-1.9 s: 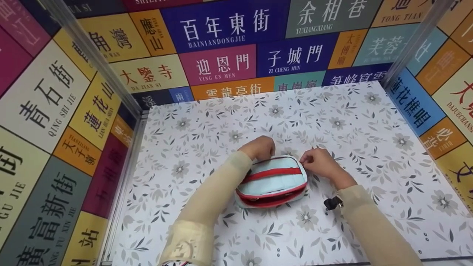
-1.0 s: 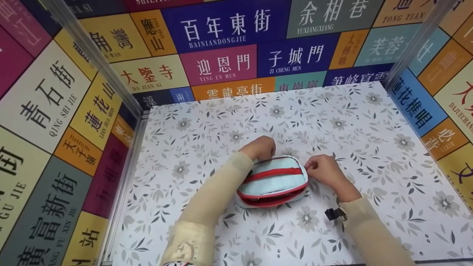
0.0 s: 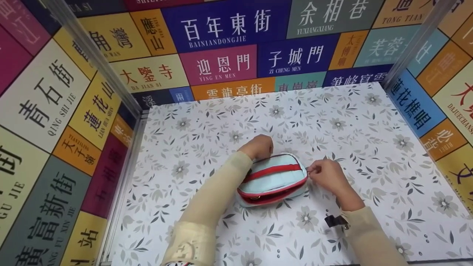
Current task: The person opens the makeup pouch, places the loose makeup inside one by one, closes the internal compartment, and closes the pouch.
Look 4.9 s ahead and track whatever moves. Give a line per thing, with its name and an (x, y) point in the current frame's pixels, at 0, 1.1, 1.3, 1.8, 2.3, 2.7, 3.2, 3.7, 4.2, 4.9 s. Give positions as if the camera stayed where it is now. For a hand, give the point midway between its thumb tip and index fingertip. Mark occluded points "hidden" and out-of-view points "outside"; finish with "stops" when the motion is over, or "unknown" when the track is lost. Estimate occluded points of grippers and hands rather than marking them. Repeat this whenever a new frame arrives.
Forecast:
right hand: (315, 170) (314, 170) (313, 171) (311, 173) (309, 177) (306, 180) (303, 181) (298, 184) (294, 187) (288, 189)

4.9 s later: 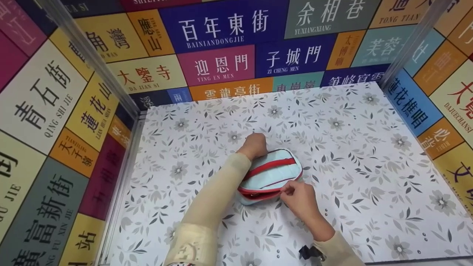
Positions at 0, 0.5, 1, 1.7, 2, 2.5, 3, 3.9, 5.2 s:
left hand: (268, 147) (268, 146) (267, 146) (262, 148) (260, 145) (263, 151) (264, 176) (275, 196) (270, 187)
right hand: (287, 189) (276, 195) (276, 194) (289, 156) (282, 141) (270, 145) (271, 148) stops

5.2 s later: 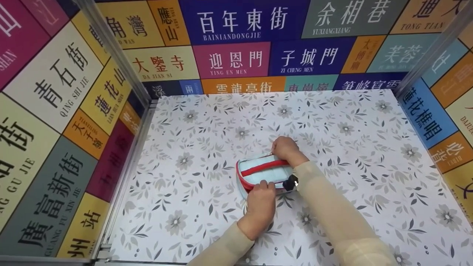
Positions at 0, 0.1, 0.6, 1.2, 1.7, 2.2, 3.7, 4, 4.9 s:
left hand: (273, 185) (273, 185) (273, 183) (275, 193) (272, 194) (262, 197) (251, 192) stops

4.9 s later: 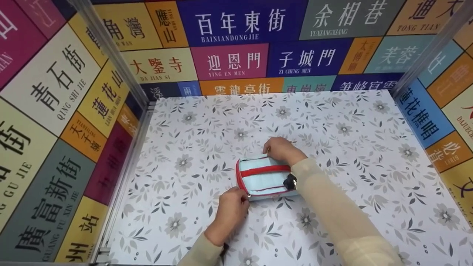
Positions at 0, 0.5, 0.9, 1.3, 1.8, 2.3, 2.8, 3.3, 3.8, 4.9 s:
left hand: (252, 197) (250, 193) (250, 193) (246, 192) (243, 190) (240, 188) (235, 183) (234, 174) (234, 177) (234, 165)
right hand: (271, 151) (261, 154) (260, 156) (260, 157) (260, 157) (260, 157) (259, 157) (259, 158) (260, 157) (258, 161)

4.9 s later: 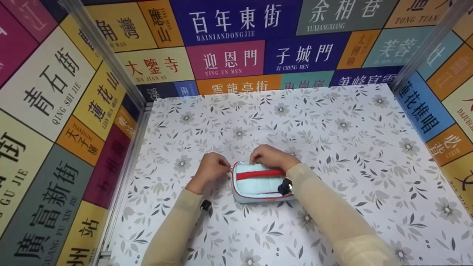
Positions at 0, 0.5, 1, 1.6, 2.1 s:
left hand: (233, 165) (235, 161) (236, 158) (239, 152) unknown

